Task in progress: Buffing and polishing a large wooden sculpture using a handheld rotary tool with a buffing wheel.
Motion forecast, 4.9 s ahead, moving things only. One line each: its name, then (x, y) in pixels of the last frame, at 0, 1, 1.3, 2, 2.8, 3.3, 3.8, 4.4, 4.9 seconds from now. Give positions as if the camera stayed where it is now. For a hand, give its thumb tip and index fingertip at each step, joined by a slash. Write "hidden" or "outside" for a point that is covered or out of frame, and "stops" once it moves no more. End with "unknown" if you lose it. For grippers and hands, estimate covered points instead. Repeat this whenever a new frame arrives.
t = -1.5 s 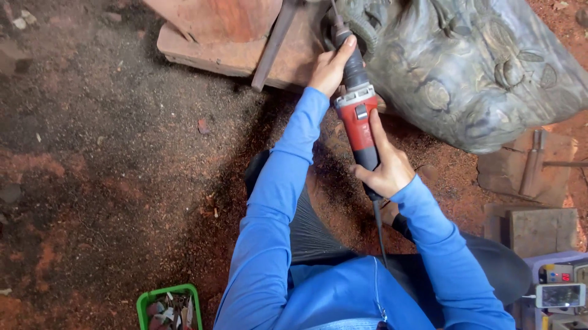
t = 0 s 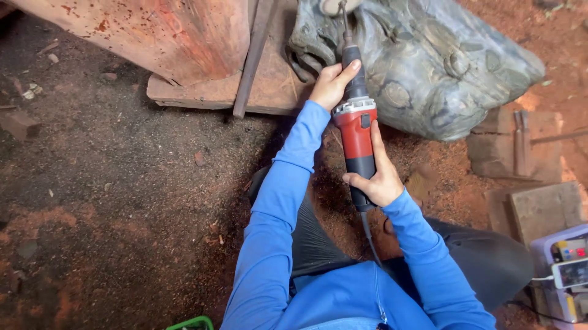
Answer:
red and black rotary grinder with buffing wheel: (356, 126) (364, 125) (367, 127) (366, 130) (365, 127) (368, 133) (369, 130) (370, 124) (376, 136)
left hand: (364, 63)/(361, 72) (366, 62)/(369, 72) (371, 61)/(375, 69) (388, 66)/(384, 65) (400, 74)/(388, 80) (398, 78)/(390, 81) (403, 76)/(391, 83) (396, 71)/(382, 81) (405, 81)/(389, 87)
right hand: (341, 175)/(375, 118) (356, 178)/(387, 121) (356, 181)/(390, 125) (346, 179)/(390, 130) (339, 164)/(389, 132) (339, 172)/(388, 136) (341, 171)/(388, 133) (348, 166)/(393, 125) (352, 175)/(399, 138)

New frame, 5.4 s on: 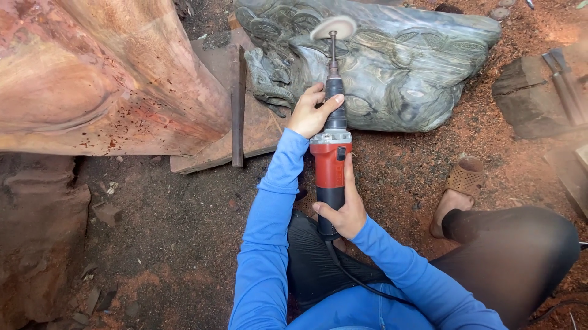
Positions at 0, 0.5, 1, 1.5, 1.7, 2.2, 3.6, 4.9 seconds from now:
red and black rotary grinder with buffing wheel: (331, 158) (356, 169) (363, 171) (362, 178) (362, 180) (373, 186) (384, 161) (386, 162)
left hand: (343, 98)/(336, 101) (351, 113)/(348, 112) (350, 117)/(350, 119) (354, 122)/(352, 124) (357, 124)/(354, 125) (361, 132)/(359, 130) (339, 132)/(356, 125) (343, 134)/(357, 122)
right hand: (312, 203)/(350, 153) (351, 220)/(373, 162) (364, 224)/(379, 162) (358, 225)/(379, 170) (359, 227)/(379, 171) (370, 235)/(388, 176) (418, 198)/(385, 152) (424, 204)/(389, 155)

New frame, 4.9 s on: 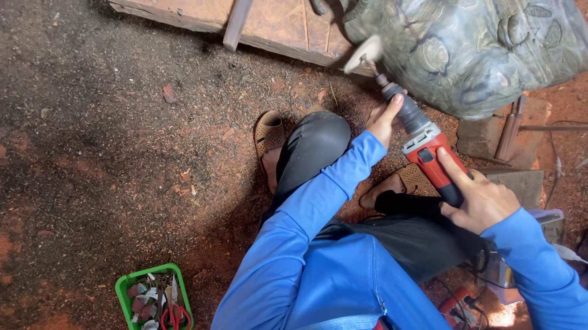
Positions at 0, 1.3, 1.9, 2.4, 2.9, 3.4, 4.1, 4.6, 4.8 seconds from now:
red and black rotary grinder with buffing wheel: (429, 155) (435, 164) (462, 151) (463, 118) (468, 123) (459, 119) (423, 146) (462, 136) (460, 128)
left hand: (399, 100)/(410, 94) (404, 105)/(420, 107) (414, 83)/(415, 89) (400, 68)/(420, 79) (407, 65)/(434, 79) (405, 59)/(430, 72) (375, 88)/(381, 87) (408, 69)/(428, 86) (403, 65)/(432, 75)
right hand: (448, 209)/(444, 151) (450, 219)/(448, 161) (499, 217)/(541, 163) (526, 160)/(562, 118) (532, 175)/(557, 130) (512, 165)/(545, 130) (388, 215)/(389, 179) (442, 164)/(484, 106) (433, 147)/(481, 91)

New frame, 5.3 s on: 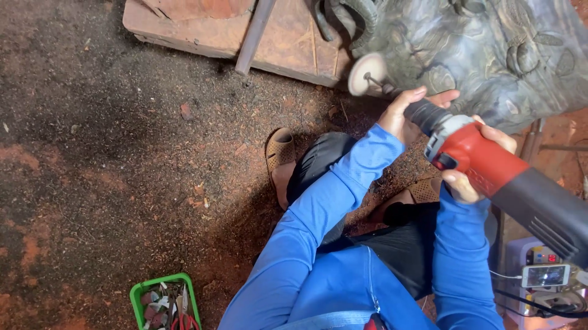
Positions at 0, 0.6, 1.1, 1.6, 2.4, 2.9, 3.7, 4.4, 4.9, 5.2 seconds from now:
red and black rotary grinder with buffing wheel: (472, 156) (463, 164) (460, 165) (465, 169) (464, 164) (464, 148) (467, 120) (465, 116) (474, 139) (464, 140)
left hand: (417, 90)/(446, 92) (417, 98)/(446, 100) (415, 104)/(430, 103) (419, 107)/(434, 116) (417, 104)/(429, 105) (413, 95)/(437, 100) (403, 82)/(416, 75) (404, 75)/(443, 80) (414, 82)/(452, 86) (410, 86)/(443, 85)
right hand: (448, 176)/(489, 130) (438, 180)/(481, 142) (433, 180)/(474, 140) (437, 184)/(479, 146) (441, 177)/(478, 139) (435, 163)/(470, 119) (447, 141)/(473, 91) (451, 136)/(476, 88) (441, 162)/(479, 106) (429, 159)/(469, 108)

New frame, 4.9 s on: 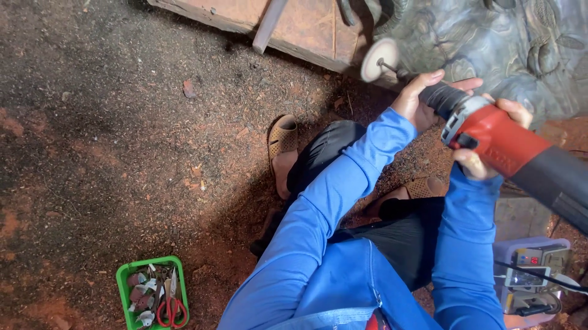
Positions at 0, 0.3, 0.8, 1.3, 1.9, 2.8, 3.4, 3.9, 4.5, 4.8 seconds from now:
red and black rotary grinder with buffing wheel: (493, 137) (482, 138) (482, 142) (479, 161) (467, 162) (445, 176) (410, 172) (409, 169) (409, 190) (411, 196)
left hand: (436, 72)/(475, 80) (431, 76)/(465, 78) (435, 80)/(470, 92) (439, 93)/(466, 101) (430, 94)/(450, 97) (425, 106)/(432, 120) (412, 106)/(410, 108) (411, 103)/(414, 108) (423, 108)/(442, 111) (435, 114)/(437, 131)
right hand: (458, 158)/(506, 103) (445, 154)/(494, 105) (444, 152)/(495, 111) (446, 169)/(494, 131) (433, 167)/(478, 132) (396, 190)/(450, 151) (385, 173)/(423, 154) (385, 167)/(419, 147) (402, 183)/(417, 169) (402, 190)/(419, 177)

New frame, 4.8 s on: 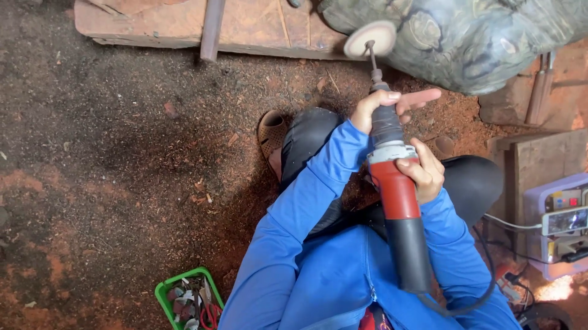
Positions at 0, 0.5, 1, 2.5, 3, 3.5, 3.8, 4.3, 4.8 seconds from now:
red and black rotary grinder with buffing wheel: (394, 180) (386, 179) (408, 175) (417, 191) (422, 189) (433, 206) (429, 198) (460, 204) (427, 182)
left hand: (402, 88)/(409, 106) (391, 97)/(397, 115) (407, 100)/(414, 119) (416, 118)/(419, 136) (414, 117)/(418, 135) (429, 122)/(434, 144) (421, 119)/(426, 140) (450, 120)/(479, 117) (414, 110)/(419, 127)
right hand: (386, 174)/(400, 159) (377, 173)/(387, 159) (383, 173)/(411, 156) (424, 176)/(416, 164) (394, 189)/(433, 169) (403, 206)/(444, 182) (404, 196)/(442, 179) (418, 198)/(480, 185) (436, 162)/(426, 143)

